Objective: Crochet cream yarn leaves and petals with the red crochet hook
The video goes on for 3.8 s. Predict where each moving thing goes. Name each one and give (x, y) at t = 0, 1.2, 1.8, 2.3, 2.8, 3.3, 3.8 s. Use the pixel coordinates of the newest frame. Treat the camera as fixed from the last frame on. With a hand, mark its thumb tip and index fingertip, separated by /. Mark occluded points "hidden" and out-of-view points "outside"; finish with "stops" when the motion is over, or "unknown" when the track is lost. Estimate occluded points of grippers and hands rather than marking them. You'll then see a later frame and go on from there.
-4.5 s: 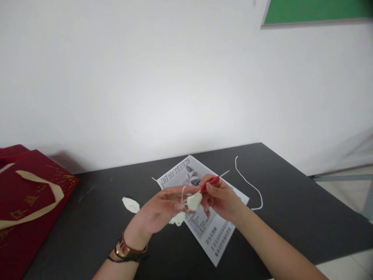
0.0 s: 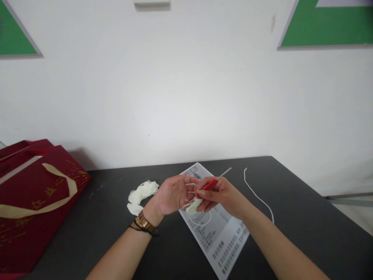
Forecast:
red crochet hook: (209, 185) (217, 190) (215, 190) (219, 184) (217, 187) (214, 188) (213, 192)
cream crochet petal with wire: (194, 206) (200, 209) (200, 209) (205, 202) (195, 193) (191, 196) (189, 194)
left hand: (192, 180)/(200, 180) (168, 169)/(177, 167) (190, 186)/(194, 187) (184, 181)/(191, 177) (196, 193)/(181, 167) (190, 189)/(174, 169) (187, 189)/(173, 171)
right hand: (197, 192)/(198, 194) (207, 199)/(205, 198) (204, 198)/(203, 197) (212, 189)/(209, 189) (203, 186)/(202, 186) (200, 188)/(199, 189) (201, 191)/(200, 187)

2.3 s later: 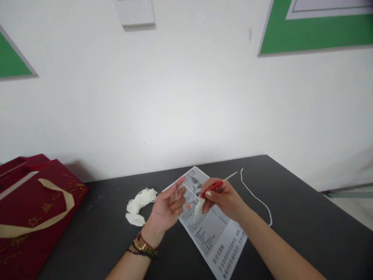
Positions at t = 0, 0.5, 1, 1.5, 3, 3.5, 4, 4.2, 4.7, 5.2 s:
red crochet hook: (213, 187) (211, 190) (208, 191) (208, 195) (208, 199) (209, 202) (205, 205) (203, 199) (200, 192) (199, 194)
cream crochet petal with wire: (199, 206) (191, 198) (188, 201) (185, 198) (189, 203) (189, 203) (187, 204) (187, 204) (188, 201) (187, 204)
left hand: (180, 186)/(187, 182) (192, 198)/(177, 172) (186, 194)/(170, 175) (183, 194)/(169, 177) (180, 194)/(180, 181) (186, 197)/(184, 181) (186, 198)/(171, 178) (185, 197)/(168, 179) (185, 196)/(166, 178) (187, 199)/(168, 177)
right hand: (206, 192)/(204, 193) (197, 190)/(197, 190) (195, 192)/(195, 193) (196, 195)/(195, 191) (195, 198)/(192, 195) (196, 198)/(192, 195) (194, 203)/(189, 197) (195, 198)/(189, 194) (197, 190)/(195, 190) (196, 192)/(194, 191)

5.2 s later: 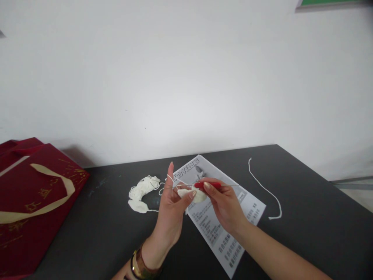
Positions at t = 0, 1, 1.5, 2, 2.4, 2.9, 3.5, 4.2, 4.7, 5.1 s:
red crochet hook: (207, 185) (208, 196) (212, 183) (219, 183) (223, 180) (231, 183) (213, 230) (219, 211) (213, 221) (233, 208)
cream crochet petal with wire: (194, 195) (192, 198) (196, 204) (198, 209) (198, 209) (196, 207) (190, 195) (188, 192) stops
left hand: (194, 190)/(171, 166) (193, 193)/(181, 169) (198, 197)/(183, 170) (201, 204)/(186, 174) (202, 205)/(186, 174) (202, 202)/(184, 174) (195, 192)/(175, 170) (189, 191)/(164, 166) (187, 189)/(162, 163) (192, 190)/(171, 161)
right hand: (204, 182)/(202, 181) (205, 200)/(201, 195) (212, 177)/(207, 185) (219, 178)/(216, 186) (222, 175)/(219, 184) (225, 184)/(221, 189) (202, 225)/(198, 220) (209, 210)/(199, 205) (205, 217)/(196, 209) (217, 205)/(210, 200)

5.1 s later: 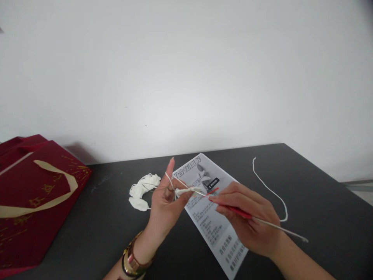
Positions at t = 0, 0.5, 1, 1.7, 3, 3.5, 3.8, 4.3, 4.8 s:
red crochet hook: (236, 211) (249, 198) (227, 182) (222, 187) (239, 196) (218, 183) (220, 184) (228, 208) (236, 194)
cream crochet petal with wire: (186, 191) (198, 215) (195, 202) (191, 194) (187, 216) (189, 198) (191, 196) (192, 199) (189, 210)
left hand: (192, 190)/(171, 159) (200, 216)/(194, 171) (200, 205)/(191, 172) (195, 194)/(181, 172) (186, 212)/(195, 180) (194, 200)/(192, 178) (196, 198)/(190, 174) (194, 196)/(189, 170) (188, 209)/(191, 173)
right hand: (219, 207)/(211, 202) (228, 201)/(225, 205) (222, 175)/(220, 186) (213, 186)/(209, 184) (228, 201)/(223, 201) (216, 177)/(211, 182) (216, 178)/(209, 182) (211, 204)/(202, 198) (227, 197)/(221, 193)

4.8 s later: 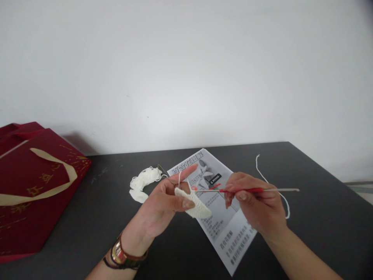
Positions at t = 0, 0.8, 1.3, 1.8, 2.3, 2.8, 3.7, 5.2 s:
red crochet hook: (248, 191) (254, 199) (256, 199) (257, 194) (237, 186) (239, 186) (236, 187) (223, 191)
cream crochet petal with wire: (195, 205) (193, 215) (194, 218) (194, 223) (195, 216) (191, 212) (192, 208) (197, 194)
left hand: (193, 204)/(196, 168) (194, 218)/(204, 178) (196, 218)/(202, 176) (194, 224)/(203, 187) (197, 219)/(204, 192) (197, 210)/(201, 199) (198, 202)/(202, 195) (202, 192)/(187, 169)
right hand: (237, 193)/(231, 189) (241, 206)/(233, 202) (244, 206)/(235, 203) (248, 201)/(241, 199) (235, 183)/(229, 186) (237, 183)/(232, 187) (235, 184)/(229, 186) (208, 191)/(209, 187)

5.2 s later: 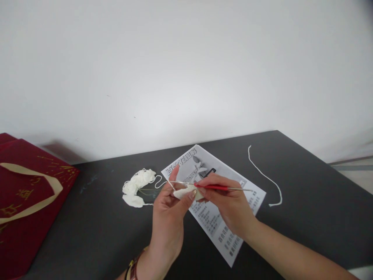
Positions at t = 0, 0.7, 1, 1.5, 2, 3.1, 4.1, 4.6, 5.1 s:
red crochet hook: (214, 187) (214, 183) (212, 183) (211, 178) (212, 178) (214, 177) (218, 181) (220, 177) (233, 177)
cream crochet petal with wire: (189, 193) (193, 192) (191, 192) (196, 193) (196, 195) (197, 200) (192, 193) (199, 212) (200, 213)
left hand: (194, 190)/(178, 168) (192, 189)/(178, 168) (191, 189)/(178, 169) (193, 191)/(180, 169) (194, 192)/(181, 169) (197, 195)/(186, 171) (192, 189)/(187, 169) (201, 204)/(197, 182) (203, 206)/(198, 183)
right hand: (200, 188)/(201, 184) (202, 186)/(202, 181) (201, 187)/(201, 181) (210, 174)/(204, 176) (211, 174)/(205, 175) (213, 169)/(208, 176) (211, 184)/(208, 181) (219, 171)/(216, 180) (231, 173)/(226, 182)

